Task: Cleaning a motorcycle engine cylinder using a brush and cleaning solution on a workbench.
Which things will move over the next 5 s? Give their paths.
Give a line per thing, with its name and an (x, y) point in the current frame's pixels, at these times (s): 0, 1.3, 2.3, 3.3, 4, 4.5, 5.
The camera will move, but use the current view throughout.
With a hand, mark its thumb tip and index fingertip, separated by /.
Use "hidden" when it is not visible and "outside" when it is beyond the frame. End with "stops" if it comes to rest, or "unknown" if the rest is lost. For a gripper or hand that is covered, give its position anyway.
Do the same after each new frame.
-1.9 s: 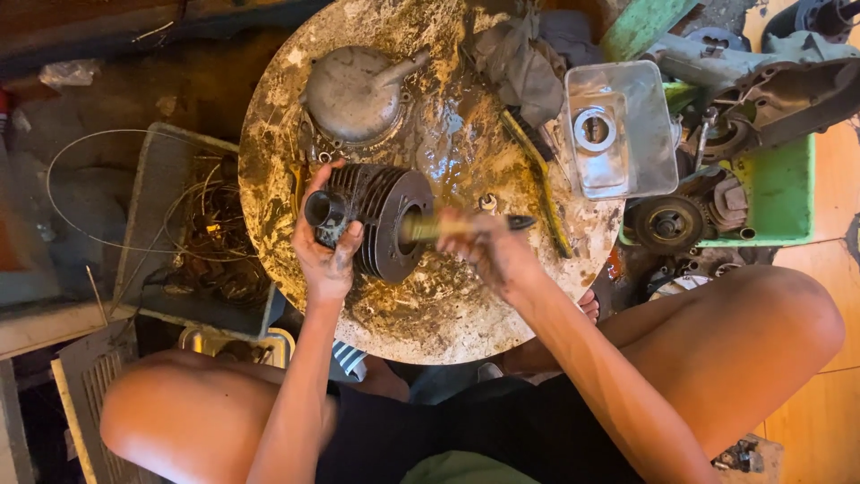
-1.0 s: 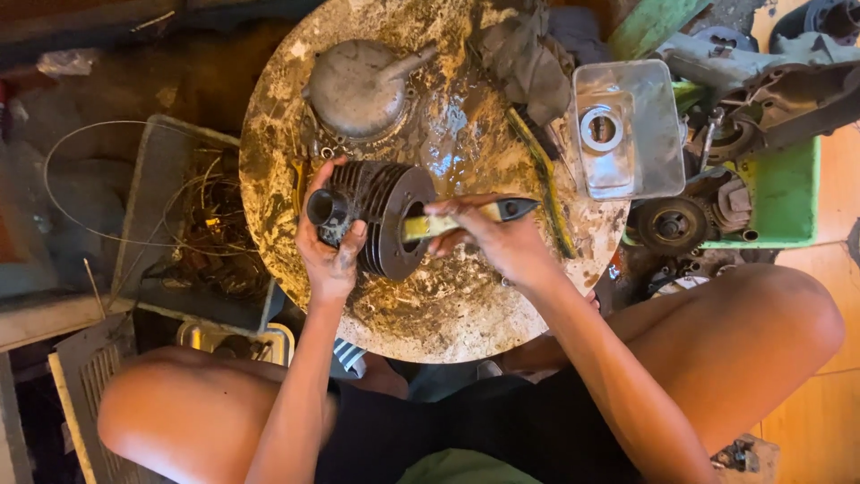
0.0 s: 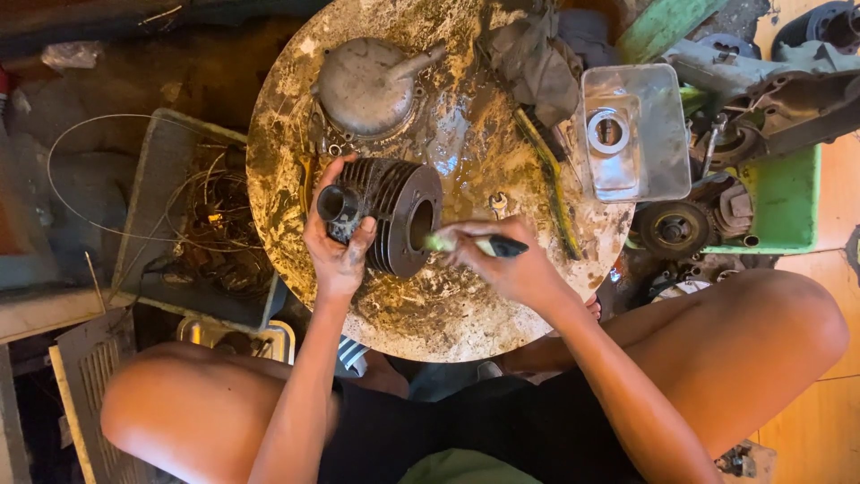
paintbrush with black-tipped handle: (473, 243) (467, 253) (478, 239) (464, 223) (453, 227) stops
left hand: (373, 216)/(340, 167) (378, 217)/(341, 174) (373, 218)/(339, 166) (347, 218)/(324, 166) stops
right hand: (457, 242)/(439, 234) (454, 250)/(442, 246) (480, 224)/(464, 221) (456, 220)/(447, 223) (433, 224)/(424, 218) (432, 236)/(416, 229) (436, 228)/(422, 222)

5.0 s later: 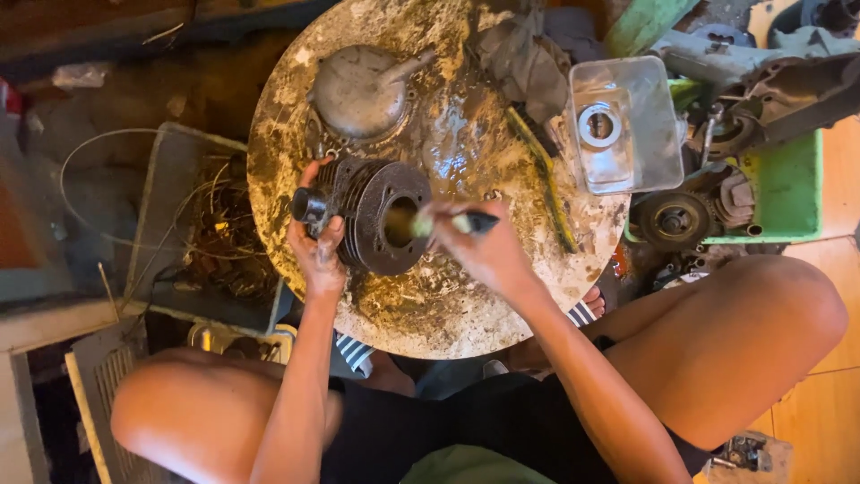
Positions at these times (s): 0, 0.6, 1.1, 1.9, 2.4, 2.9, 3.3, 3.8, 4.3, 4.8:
paintbrush with black-tipped handle: (449, 223) (440, 225) (438, 224) (456, 218) (453, 242) (653, 124) (636, 126) (457, 261) (497, 229) (450, 248)
left hand: (336, 220)/(316, 172) (331, 222)/(310, 167) (327, 229)/(313, 169) (329, 225)/(313, 173) (331, 213)/(325, 173) (366, 218)/(340, 170) (365, 223)/(344, 181) (361, 222)/(339, 173) stops
right hand: (428, 226)/(415, 221) (430, 225)/(414, 214) (426, 226)/(409, 217) (452, 211)/(439, 206) (436, 230)/(425, 228) (639, 111)/(642, 112) (621, 122)/(613, 120) (442, 260)/(422, 251) (471, 228)/(455, 216) (434, 243)/(423, 235)

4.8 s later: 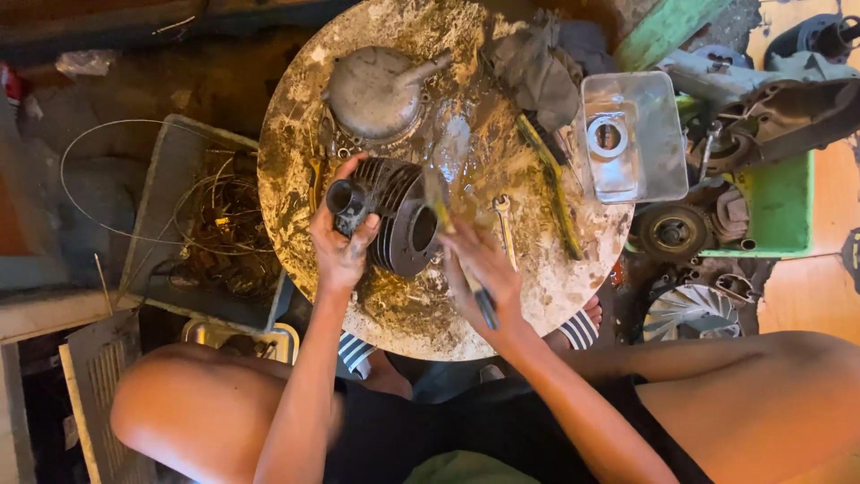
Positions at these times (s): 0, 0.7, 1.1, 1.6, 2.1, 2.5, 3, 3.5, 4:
paintbrush with black-tipped handle: (460, 249) (462, 209) (386, 289) (405, 312) (470, 264) (460, 266) (491, 277) (467, 263) (466, 267)
left hand: (373, 218)/(354, 168) (375, 219)/(359, 168) (333, 214)/(360, 166) (320, 210)/(351, 161) (361, 219)/(348, 184) (353, 219)/(343, 180) (391, 227)/(344, 182) (402, 223)/(346, 186) (401, 221)/(346, 187)
right hand: (445, 243)/(433, 236) (445, 212)/(429, 202) (371, 294)/(367, 277) (403, 326)/(389, 314) (438, 290)/(429, 299) (448, 271)/(440, 253) (481, 309)/(456, 283) (456, 264)/(445, 251) (455, 269)/(437, 264)

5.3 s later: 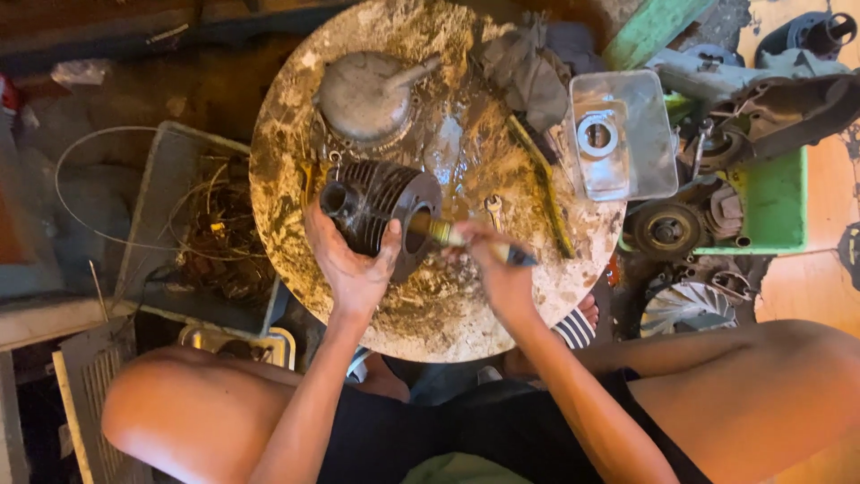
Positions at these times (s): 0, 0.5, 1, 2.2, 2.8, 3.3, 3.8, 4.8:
dark finned engine cylinder: (383, 215) (375, 212) (368, 207) (362, 218) (368, 225) (387, 235) (384, 214) (409, 194)
paintbrush with black-tipped handle: (470, 242) (437, 255) (422, 240) (395, 277) (418, 292) (416, 319) (418, 283) (421, 258)
left hand: (392, 224)/(336, 191) (374, 212)/(324, 186) (350, 202)/(307, 179) (335, 229)/(290, 193) (362, 261)/(332, 188) (391, 261)/(368, 195) (384, 205)/(365, 162) (413, 180)/(384, 149)
right hand: (460, 240)/(450, 234) (424, 241)/(412, 236) (406, 236)/(392, 224) (380, 274)/(368, 264) (402, 291)/(389, 283) (409, 306)/(390, 294) (402, 275)/(382, 263) (420, 273)/(404, 259)

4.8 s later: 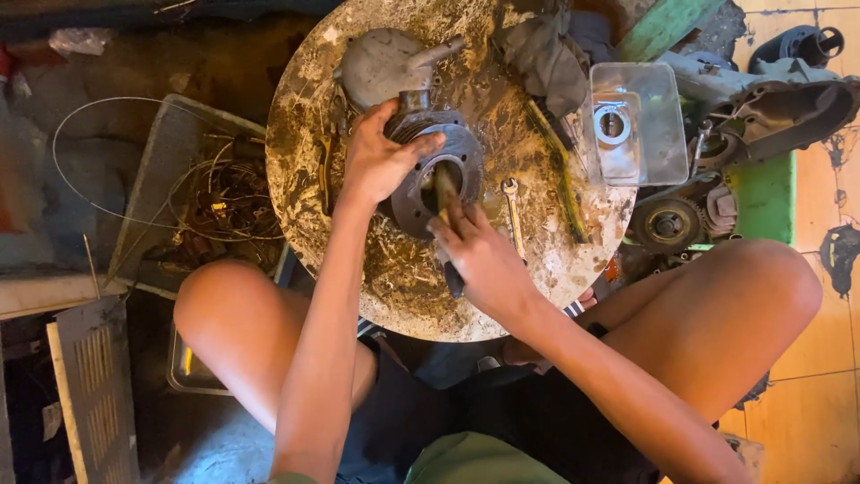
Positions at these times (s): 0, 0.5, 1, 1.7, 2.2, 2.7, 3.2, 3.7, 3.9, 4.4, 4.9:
paintbrush with black-tipped handle: (449, 229) (479, 204) (499, 193) (489, 187) (461, 229) (472, 228) (491, 215) (503, 213) (493, 230) (529, 206) (514, 224)
left hand: (439, 153)/(410, 122) (459, 125)/(403, 96) (458, 122)/(401, 93) (455, 128)/(394, 97) (454, 128)/(392, 99) (451, 128)/(391, 99) (451, 134)/(396, 104) (449, 129)/(390, 99) (448, 130)/(391, 101) (442, 136)/(400, 103) (439, 136)/(412, 109)
right hand: (447, 243)/(432, 228) (472, 205)/(460, 204) (478, 192)/(463, 193) (473, 193)/(457, 187) (495, 233)/(441, 217) (473, 228)/(449, 220) (489, 231)/(466, 219) (488, 226)/(476, 225) (483, 240)/(463, 224) (511, 209)/(500, 200) (501, 234)/(484, 213)

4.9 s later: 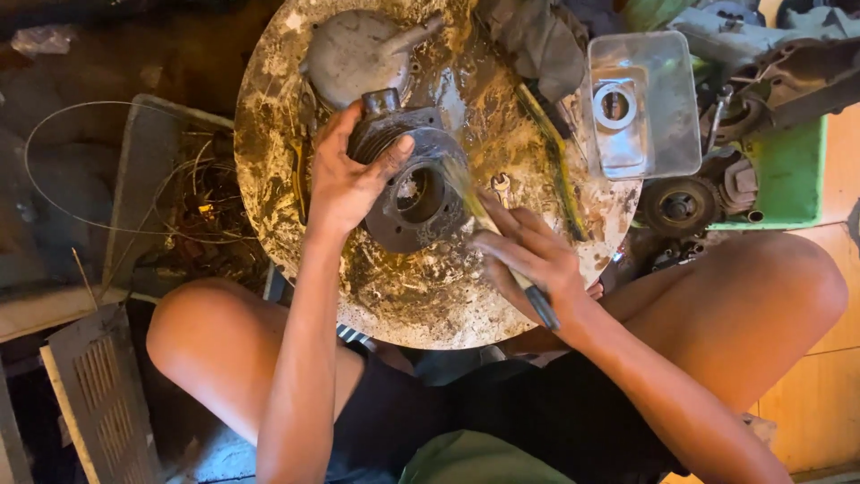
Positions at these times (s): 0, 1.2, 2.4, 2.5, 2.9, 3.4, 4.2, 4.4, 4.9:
paintbrush with black-tipped handle: (500, 246) (454, 231) (434, 229) (417, 259) (431, 299) (490, 281) (472, 229) (474, 259) (457, 313)
left hand: (416, 146)/(387, 112) (400, 144)/(374, 108) (293, 140)/(355, 103) (285, 150)/(357, 104) (340, 137)/(369, 122) (369, 139)/(367, 117) (356, 134)/(363, 119) stops
right hand: (487, 256)/(465, 236) (443, 245)/(426, 236) (426, 249)/(409, 241) (418, 269)/(393, 268) (431, 314)/(416, 312) (488, 291)/(473, 282) (455, 247)/(447, 234) (459, 272)/(445, 259) (441, 322)/(436, 311)

